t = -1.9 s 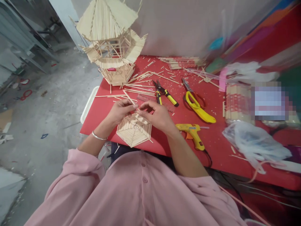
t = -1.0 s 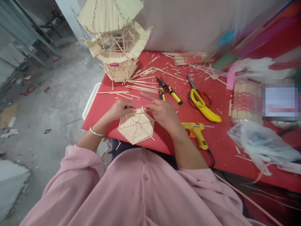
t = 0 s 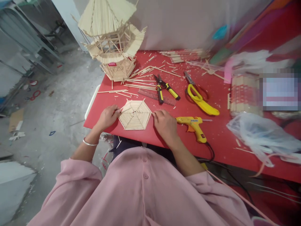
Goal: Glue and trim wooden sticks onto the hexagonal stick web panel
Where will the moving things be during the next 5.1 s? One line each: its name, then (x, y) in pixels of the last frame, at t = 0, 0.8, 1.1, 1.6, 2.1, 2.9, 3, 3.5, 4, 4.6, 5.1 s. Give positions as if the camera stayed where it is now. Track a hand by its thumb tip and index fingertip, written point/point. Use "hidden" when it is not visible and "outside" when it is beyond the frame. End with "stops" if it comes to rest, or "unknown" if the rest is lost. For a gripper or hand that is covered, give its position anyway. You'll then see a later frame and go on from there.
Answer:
hexagonal stick web panel: (135, 115) (138, 117) (138, 118) (138, 118) (138, 118) (138, 118) (138, 118) (138, 118) (138, 118) (138, 118) (140, 119)
thin wooden stick: (122, 108) (130, 104) (139, 101) (134, 100) (140, 100) (139, 104) (140, 104) (139, 104) (139, 104) (141, 101) (137, 98)
left hand: (120, 110)/(118, 114) (126, 110)/(125, 114) (131, 102)/(129, 105) (126, 101)/(124, 105) (131, 99)/(132, 103) (130, 101)/(133, 105) (130, 101)/(133, 105) (130, 102)/(133, 105) (129, 103)/(134, 106) (130, 101)/(134, 103) (128, 102)/(129, 103)
right hand: (155, 115)/(153, 116) (155, 121)/(155, 113) (151, 130)/(152, 122) (159, 126)/(154, 117) (156, 104)/(150, 97) (152, 106)/(145, 101) (152, 106)/(145, 101) (152, 106)/(145, 101) (151, 105)/(145, 101) (154, 103)/(148, 99) (156, 107)/(154, 108)

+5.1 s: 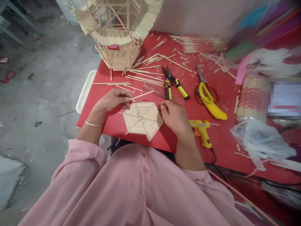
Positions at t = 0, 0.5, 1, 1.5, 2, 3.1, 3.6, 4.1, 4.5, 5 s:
thin wooden stick: (142, 95) (142, 94) (143, 99) stops
right hand: (162, 106)/(158, 106) (161, 105)/(156, 103) (158, 104)/(151, 98) (157, 104)/(152, 103) (156, 104)/(151, 104) (156, 103)/(151, 103) (172, 106)/(168, 102) unknown

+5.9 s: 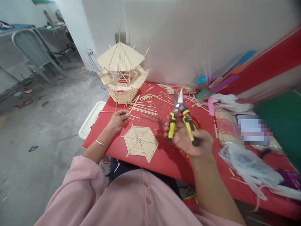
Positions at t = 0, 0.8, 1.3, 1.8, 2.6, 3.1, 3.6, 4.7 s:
thin wooden stick: (134, 105) (151, 116) hidden hidden hidden (157, 112) (159, 120) (162, 126)
black and yellow snips: (180, 116) (160, 130) (166, 130) (169, 120) (180, 119) (190, 124) hidden (173, 148)
left hand: (132, 114)/(128, 113) (150, 119)/(147, 117) (170, 126)/(162, 116) (182, 125)/(168, 112) (161, 105)/(165, 119) (160, 112)/(164, 117) (164, 123)/(157, 122) (158, 127)/(159, 134)
right hand: (181, 128)/(165, 124) (156, 145)/(158, 123) (160, 143)/(156, 124) (155, 137)/(150, 124) (184, 127)/(188, 112) (193, 126)/(199, 114) unknown

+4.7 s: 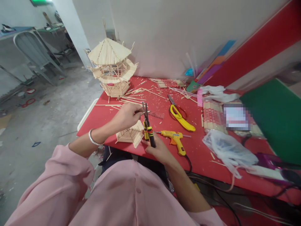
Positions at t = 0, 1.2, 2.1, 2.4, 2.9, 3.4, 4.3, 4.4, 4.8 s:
thin wooden stick: (142, 112) (147, 115) (141, 110) (131, 108) (130, 107) (131, 109) (132, 96) stops
black and yellow snips: (148, 128) (151, 129) (151, 133) (157, 112) (158, 109) stops
yellow and red scissors: (175, 109) (175, 109) (175, 109) (175, 109) (175, 109) (177, 107) (146, 110) stops
left hand: (140, 113)/(140, 119) (147, 116)/(143, 122) (142, 109)/(140, 115) (133, 107)/(134, 109) (135, 108)/(134, 108) (134, 107)/(135, 107) (137, 99)/(136, 99) stops
right hand: (146, 149)/(141, 132) (147, 142)/(146, 130) (153, 153)/(140, 143) (156, 120)/(158, 117) (157, 105)/(164, 104) (175, 110)/(180, 108) (141, 111)/(143, 104) (141, 111)/(143, 104) (139, 109)/(140, 108)

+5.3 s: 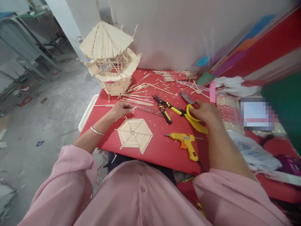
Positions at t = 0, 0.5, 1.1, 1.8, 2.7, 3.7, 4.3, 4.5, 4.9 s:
thin wooden stick: (133, 109) (140, 117) (138, 118) (136, 119) (136, 119) (136, 119) (136, 120) (139, 119) (138, 115)
left hand: (134, 111)/(134, 109) (139, 117)/(139, 118) (139, 118)/(139, 119) (128, 117)/(130, 119) (129, 117)/(131, 120) (129, 118)/(130, 120) (129, 118)/(129, 121) (134, 118)/(134, 120) (140, 117)/(139, 119)
right hand: (189, 107)/(194, 103) (162, 120)/(159, 117) (144, 118)/(142, 119) (144, 118)/(141, 118) (146, 119)/(143, 119) (146, 119)/(142, 119) (147, 120)/(143, 120) (147, 120)/(142, 120) (146, 117)/(142, 117)

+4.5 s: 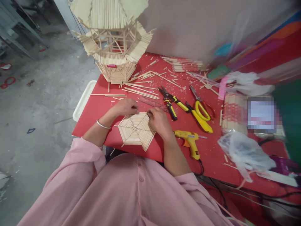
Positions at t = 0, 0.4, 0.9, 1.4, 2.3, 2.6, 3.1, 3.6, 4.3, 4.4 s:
thin wooden stick: (141, 113) (142, 108) (143, 101) (142, 99) (140, 96) (140, 95) (137, 92) (137, 92) (138, 94) (139, 94)
black and yellow snips: (170, 101) (170, 101) (170, 101) (170, 101) (172, 102) (184, 95) (154, 103) (152, 103) (154, 104) (155, 104)
yellow and red scissors: (200, 105) (200, 105) (200, 105) (200, 108) (193, 111) stops
left hand: (136, 112)/(136, 113) (143, 110)/(142, 113) (148, 102)/(144, 102) (149, 101)/(144, 100) (146, 97)/(144, 96) (144, 94)/(142, 95) (143, 94)/(140, 94) (142, 94)/(140, 98) (145, 95)/(142, 99) (145, 96)/(142, 100)
right hand: (150, 114)/(145, 114) (149, 111)/(145, 111) (171, 105)/(179, 98) (198, 108)/(202, 104) (170, 109)/(175, 109) (175, 107)/(163, 103) (157, 117)/(157, 98) (153, 116)/(151, 104) (155, 117)/(154, 106) (155, 117)/(155, 107)

